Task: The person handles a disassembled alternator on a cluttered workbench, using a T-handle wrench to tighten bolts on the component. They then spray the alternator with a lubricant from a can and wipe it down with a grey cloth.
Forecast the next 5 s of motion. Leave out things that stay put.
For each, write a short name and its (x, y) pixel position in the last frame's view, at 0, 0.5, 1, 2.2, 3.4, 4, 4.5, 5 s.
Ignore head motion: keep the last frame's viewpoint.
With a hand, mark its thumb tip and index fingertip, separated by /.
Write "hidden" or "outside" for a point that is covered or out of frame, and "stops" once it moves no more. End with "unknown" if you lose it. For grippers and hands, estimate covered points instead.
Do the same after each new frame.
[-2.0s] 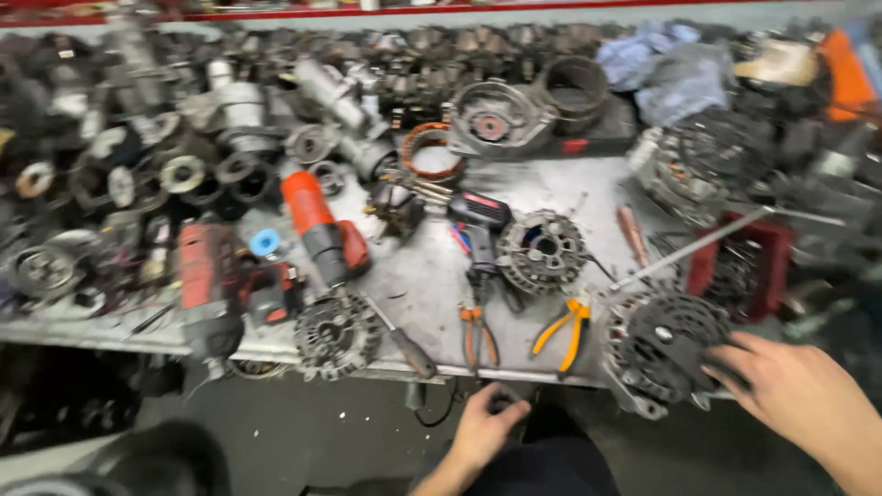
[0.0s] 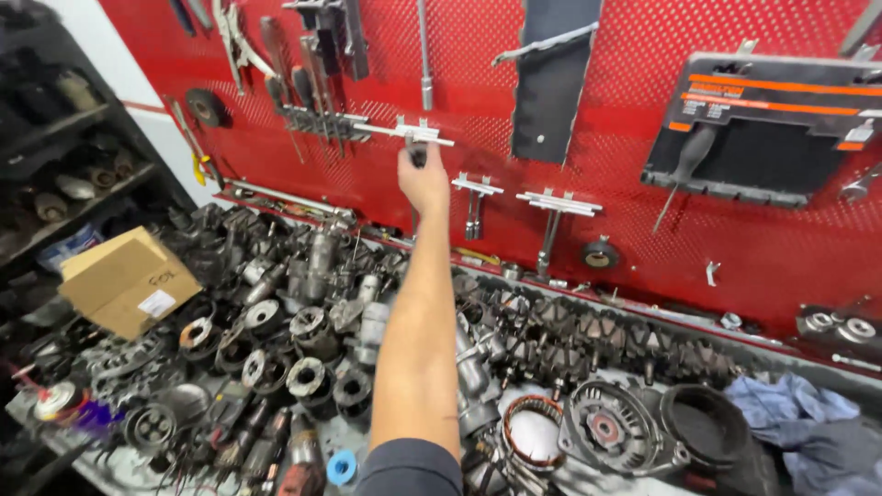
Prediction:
large steel T-handle socket wrench: (423, 21) outside outside outside outside outside hidden outside
left hand: (430, 143)/(423, 149) (441, 85)/(428, 82) (528, 108)/(514, 92) outside outside outside outside outside

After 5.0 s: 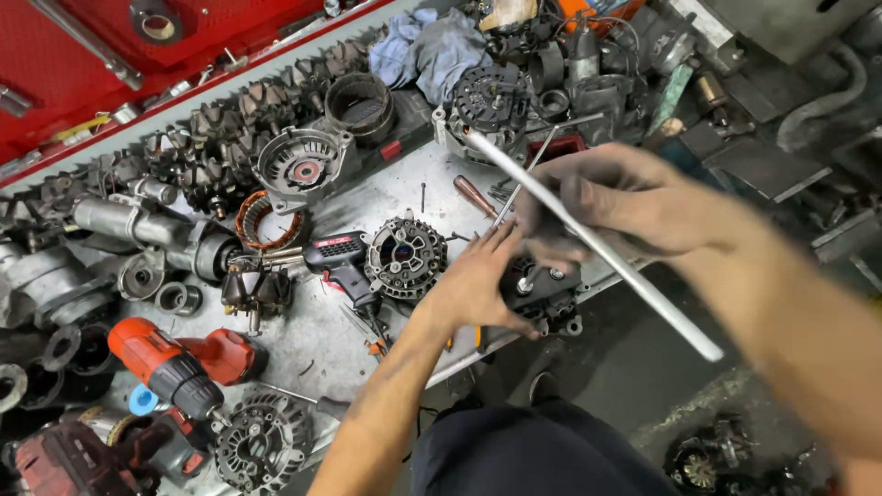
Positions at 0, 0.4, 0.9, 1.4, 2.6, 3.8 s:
large steel T-handle socket wrench: (579, 241) (597, 207) (650, 184) (646, 199) (651, 198) (671, 214)
left hand: (537, 331)/(524, 224) (542, 326)/(530, 221) (595, 269)/(596, 229) (581, 270)/(590, 250) (541, 331)/(567, 237) (531, 348)/(557, 235)
right hand: (559, 210)/(528, 234) (562, 227)/(590, 219) (681, 131)/(663, 126) (622, 214)/(616, 177) (695, 189)/(648, 144) (638, 211)/(673, 192)

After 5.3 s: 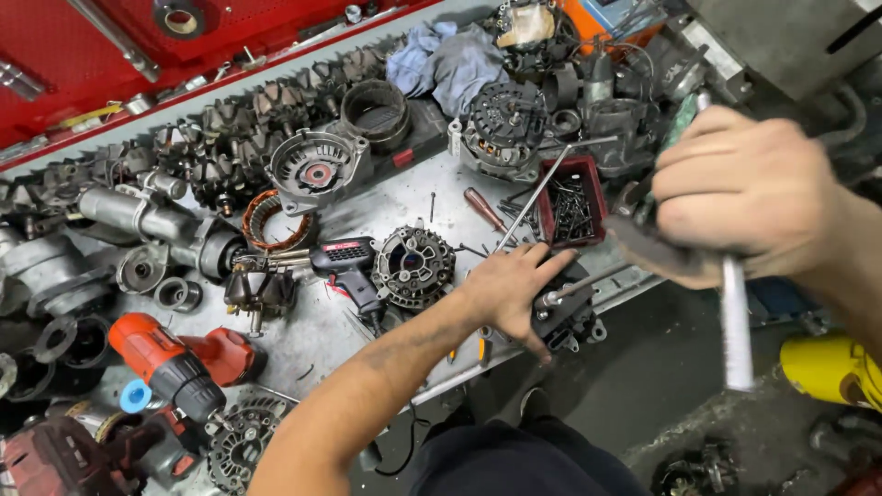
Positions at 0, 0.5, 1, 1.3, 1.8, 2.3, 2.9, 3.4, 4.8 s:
alternator with black rear cover: (558, 306) (562, 306) (553, 303) (546, 296) (543, 296) (546, 288) (548, 287) (551, 291) (563, 299)
large steel T-handle socket wrench: (655, 256) (660, 261) (646, 301) (662, 261) (678, 268) (656, 216) (677, 215) (700, 188) (539, 198)
left hand: (543, 366)/(570, 248) (545, 366)/(570, 248) (594, 361)/(543, 250) (594, 332)/(507, 234) (515, 350)/(597, 275) (570, 334)/(562, 239) (570, 341)/(547, 237) (586, 335)/(554, 234) (328, 258)/(288, 247)
right hand: (644, 244)/(686, 228) (634, 248)/(688, 245) (633, 318)/(669, 298) (612, 259)/(681, 226) (662, 273)/(660, 242) (601, 208)/(667, 187) (613, 216)/(699, 184) (642, 157)/(750, 137) (571, 185)/(591, 165)

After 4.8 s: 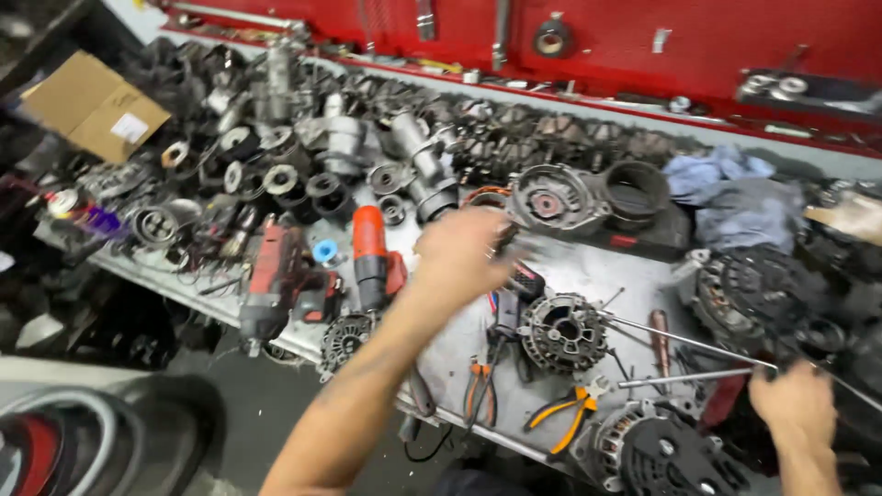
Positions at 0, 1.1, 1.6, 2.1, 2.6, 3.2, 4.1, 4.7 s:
alternator with black rear cover: (655, 452) hidden (631, 452) (644, 461) (640, 451) (649, 449) (657, 457) (630, 433)
large steel T-handle socket wrench: (710, 347) (667, 311) stops
orange cordless drill: (373, 259) outside outside outside (693, 452) (729, 415) (753, 470) (383, 306)
left hand: (517, 260)/(495, 230) (609, 476)/(721, 426) (600, 479)/(634, 378) (608, 476)/(632, 374) (580, 481)/(627, 373) (581, 479)/(612, 374) outside/(615, 371) (376, 323)/(401, 291)
right hand: (755, 362)/(794, 362) outside/(688, 436) outside outside outside/(704, 479) (755, 480)/(770, 449) outside/(746, 461) (640, 296)/(662, 286)

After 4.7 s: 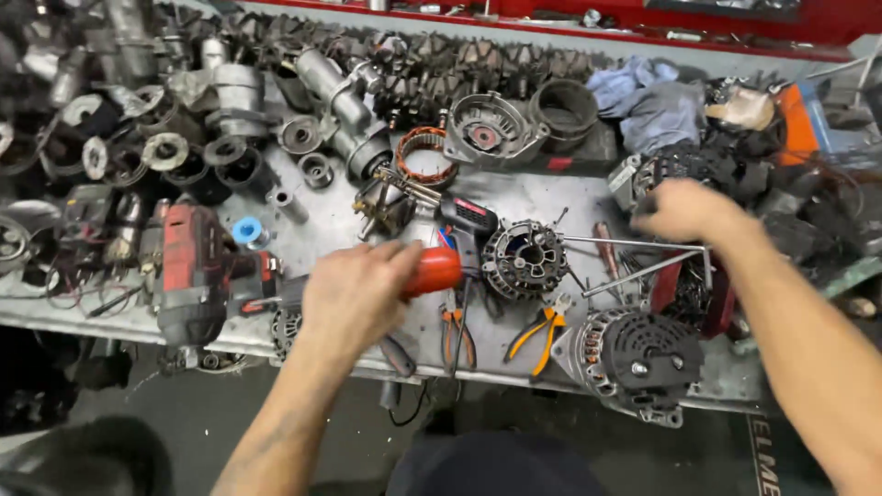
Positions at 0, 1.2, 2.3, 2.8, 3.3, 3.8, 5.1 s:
alternator with black rear cover: (637, 361) (637, 361) (637, 361) (639, 358) (643, 353) (638, 358) (647, 342)
orange cordless drill: (400, 276) (363, 243) (352, 236) stops
screwdriver with reddish-brown handle: (608, 254) (751, 231) (791, 307) (753, 295) (755, 302) (752, 314) (743, 316)
left hand: (398, 294)/(424, 254) (390, 292)/(402, 224) (604, 382)/(605, 313) (621, 402)/(654, 301) (621, 399)/(649, 296) (629, 409)/(634, 301) (647, 406)/(641, 305)
right hand: (630, 228)/(644, 217) (835, 183)/(808, 168) (850, 304)/(773, 314) (780, 289)/(740, 322) (806, 279)/(746, 303) (807, 302)/(725, 325) (825, 311)/(752, 317)

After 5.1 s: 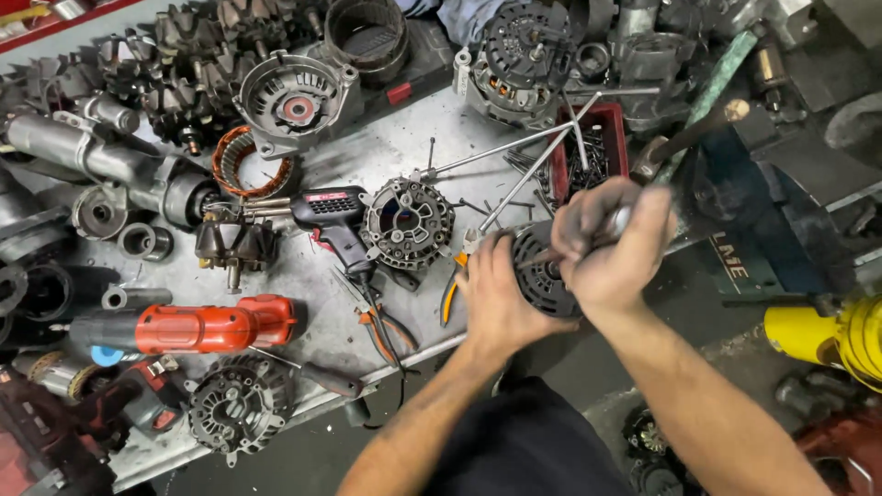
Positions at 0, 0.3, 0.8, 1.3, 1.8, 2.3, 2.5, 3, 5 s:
alternator with black rear cover: (544, 273) (546, 275) (553, 275) (553, 275) (544, 279) (549, 278) (547, 277) (550, 279) (565, 340)
screwdriver with reddish-brown handle: (586, 240) (593, 253) (698, 195) (608, 187) (599, 180) (608, 191) (608, 191) (608, 191) hidden
left hand: (571, 338)/(521, 239) (559, 328)/(493, 257) (503, 302)/(473, 269) (499, 292)/(473, 277) (527, 335)/(492, 319) (502, 326)/(471, 300) (495, 297)/(471, 271) (490, 262)/(487, 258) outside/(530, 491)
right hand: (660, 194)/(603, 226) (707, 174)/(678, 190) (772, 192)/(741, 205) (609, 205)/(629, 191) (585, 214)/(608, 198) (591, 225)/(620, 215) (589, 253)/(603, 250) (598, 258)/(562, 264) (644, 328)/(645, 303)

